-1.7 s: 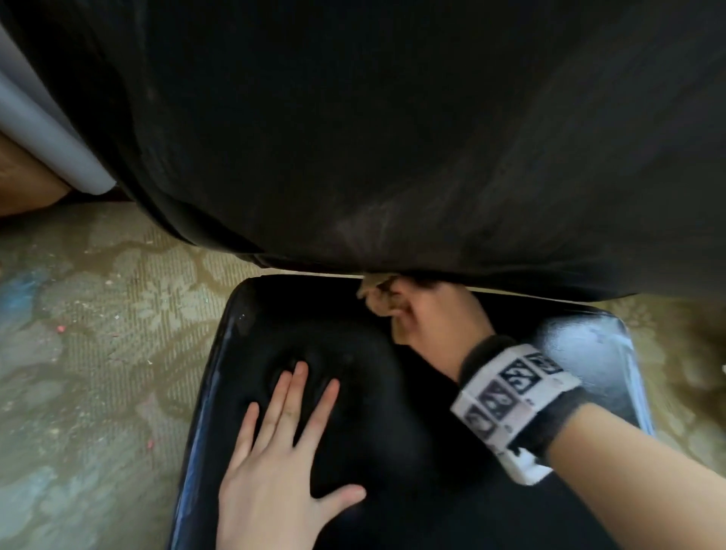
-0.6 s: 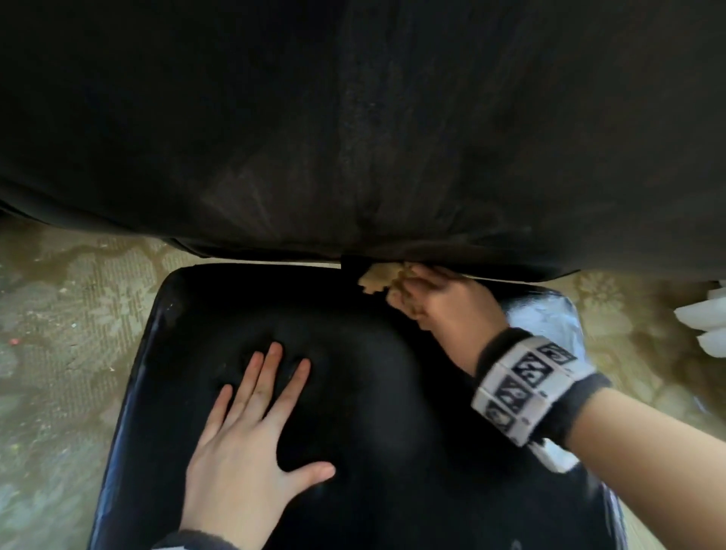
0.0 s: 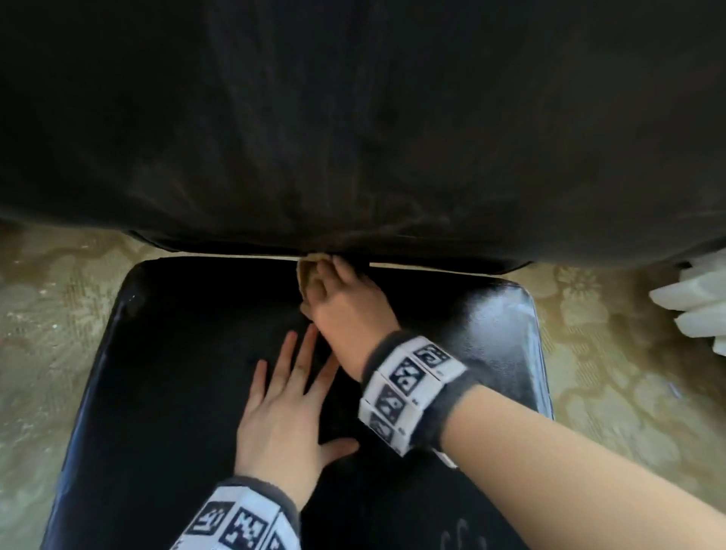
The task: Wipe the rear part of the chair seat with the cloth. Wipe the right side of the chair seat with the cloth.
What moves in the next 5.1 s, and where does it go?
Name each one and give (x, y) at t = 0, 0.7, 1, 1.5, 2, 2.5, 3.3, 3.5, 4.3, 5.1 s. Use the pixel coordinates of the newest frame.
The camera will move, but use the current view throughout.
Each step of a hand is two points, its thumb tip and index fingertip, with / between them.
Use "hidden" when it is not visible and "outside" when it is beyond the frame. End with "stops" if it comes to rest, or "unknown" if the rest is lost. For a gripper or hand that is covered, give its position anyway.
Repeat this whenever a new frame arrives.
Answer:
tan cleaning cloth: (311, 274) (504, 291) (579, 318) (546, 354) (535, 343) (554, 401) (589, 377) (587, 452) (556, 484) (574, 463)
left hand: (366, 429)/(345, 329) (370, 431)/(351, 328) (360, 412)/(360, 327) (586, 425)/(614, 364) (536, 363)/(554, 326) (556, 436)/(560, 408) (562, 408)/(596, 396) (607, 497)/(584, 499) outside/(571, 466) outside/(513, 416)
right hand: (318, 315)/(323, 294) (513, 317)/(504, 297) (595, 349)/(577, 314) (564, 391)/(554, 338) (537, 485)/(554, 389) (547, 495)/(554, 396) (587, 471)/(578, 415) (600, 468)/(590, 417) (555, 514)/(563, 449) (592, 483)/(594, 439)

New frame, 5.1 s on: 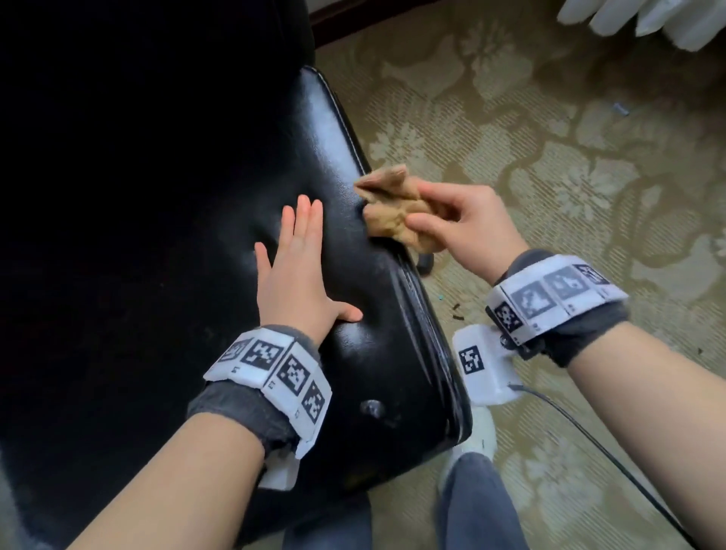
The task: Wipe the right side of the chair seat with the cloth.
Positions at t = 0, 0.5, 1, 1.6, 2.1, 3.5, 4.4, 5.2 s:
tan cleaning cloth: (394, 209) (420, 331) (414, 325) (399, 359) (363, 398) (447, 455) (443, 383) (30, 415)
left hand: (360, 310)/(314, 195) (355, 306)/(343, 233) (353, 308)/(343, 236) (366, 351)/(347, 282) (330, 366)/(333, 311) (412, 405)/(370, 337) (383, 408)/(357, 332) (53, 430)/(78, 376)
right hand: (410, 218)/(408, 178) (442, 340)/(416, 309) (431, 344)/(415, 300) (427, 375)/(400, 348) (374, 419)/(356, 410) (462, 482)/(456, 444) (469, 414)/(459, 375) (105, 437)/(27, 368)

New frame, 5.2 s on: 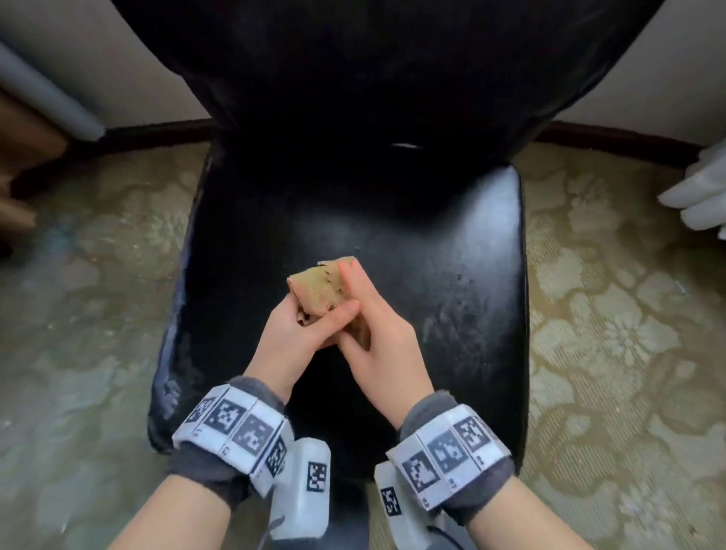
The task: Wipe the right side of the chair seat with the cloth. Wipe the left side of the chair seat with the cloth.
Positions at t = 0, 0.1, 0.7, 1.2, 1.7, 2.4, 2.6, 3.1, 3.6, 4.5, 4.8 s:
tan cleaning cloth: (324, 294) (291, 277) (209, 251) (173, 199) (140, 191) (216, 196) (192, 193) (205, 219) (203, 241) (188, 333) (179, 419)
left hand: (360, 308)/(350, 285) (313, 295)/(308, 271) (222, 256)/(162, 212) (180, 199)/(165, 178) (134, 183)/(128, 178) (207, 207)/(213, 199) (176, 204)/(187, 189) (182, 234)/(208, 234) (185, 247)/(199, 224) (179, 344)/(185, 334) (174, 446)/(178, 425)
right hand: (343, 331)/(342, 266) (302, 314)/(308, 249) (224, 261)/(214, 219) (169, 203)/(164, 168) (276, 212)/(267, 155) (275, 210)/(270, 159) (275, 211)/(269, 159) (278, 213)/(270, 159) (267, 248)/(249, 196) (270, 283)/(245, 228) (273, 283)/(244, 229)

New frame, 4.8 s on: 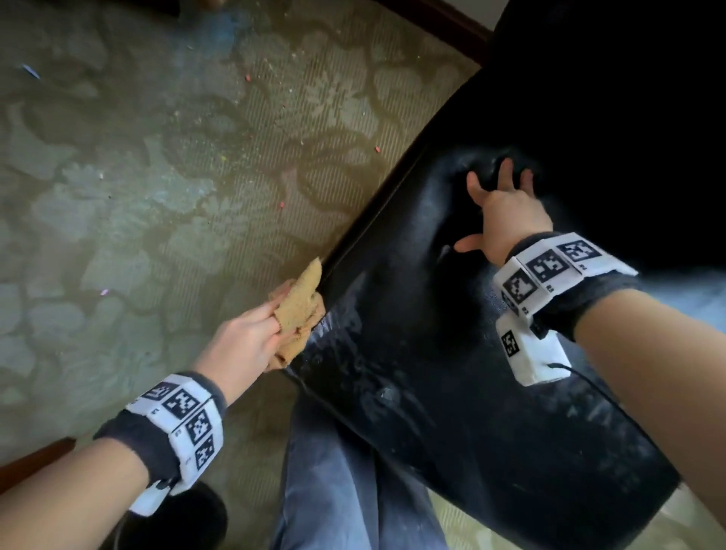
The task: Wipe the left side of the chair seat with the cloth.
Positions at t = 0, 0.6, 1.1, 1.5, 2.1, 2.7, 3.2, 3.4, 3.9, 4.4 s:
tan cleaning cloth: (297, 313) (302, 326) (358, 324) (300, 401) (366, 401) (409, 422) (441, 383) (433, 430) (456, 310) (466, 339)
left hand: (284, 335)/(293, 318) (305, 346)/(301, 298) (327, 340)/(350, 311) (263, 409)/(307, 373) (343, 399)/(378, 388) (407, 439)/(432, 429) (425, 383)/(449, 380) (448, 462)/(458, 460) (446, 314)/(463, 305) (455, 347)/(474, 343)
right hand: (462, 249)/(469, 172) (428, 293)/(433, 216) (420, 318)/(422, 238) (420, 318)/(420, 239) (421, 316)/(421, 239) (455, 339)/(449, 270) (484, 319)/(463, 272) (502, 320)/(478, 277) (503, 323)/(480, 276) (517, 318)/(496, 275)

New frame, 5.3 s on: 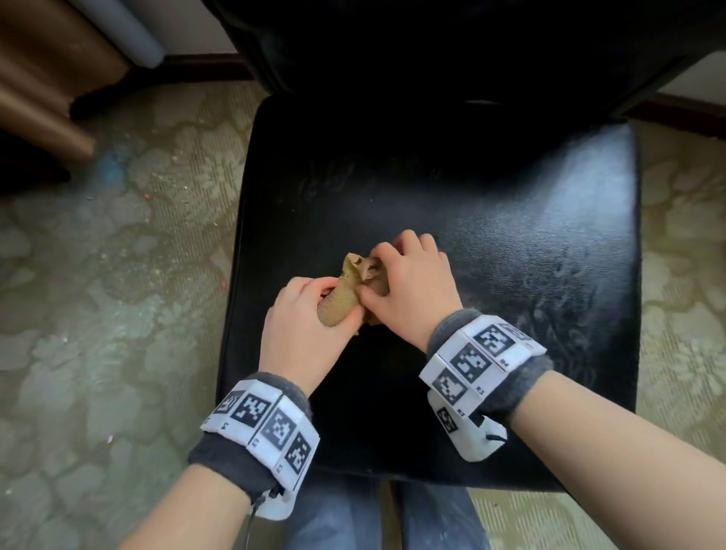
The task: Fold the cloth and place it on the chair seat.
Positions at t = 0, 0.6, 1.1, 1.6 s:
tan cleaning cloth: (353, 289) (357, 294) (395, 281) (425, 292)
left hand: (361, 301)/(345, 278) (327, 270)/(317, 261) (367, 236)/(360, 220) (413, 267)/(385, 215)
right hand: (357, 281)/(373, 251) (388, 298)/(388, 276) (408, 279)/(394, 281) (433, 289)/(411, 253)

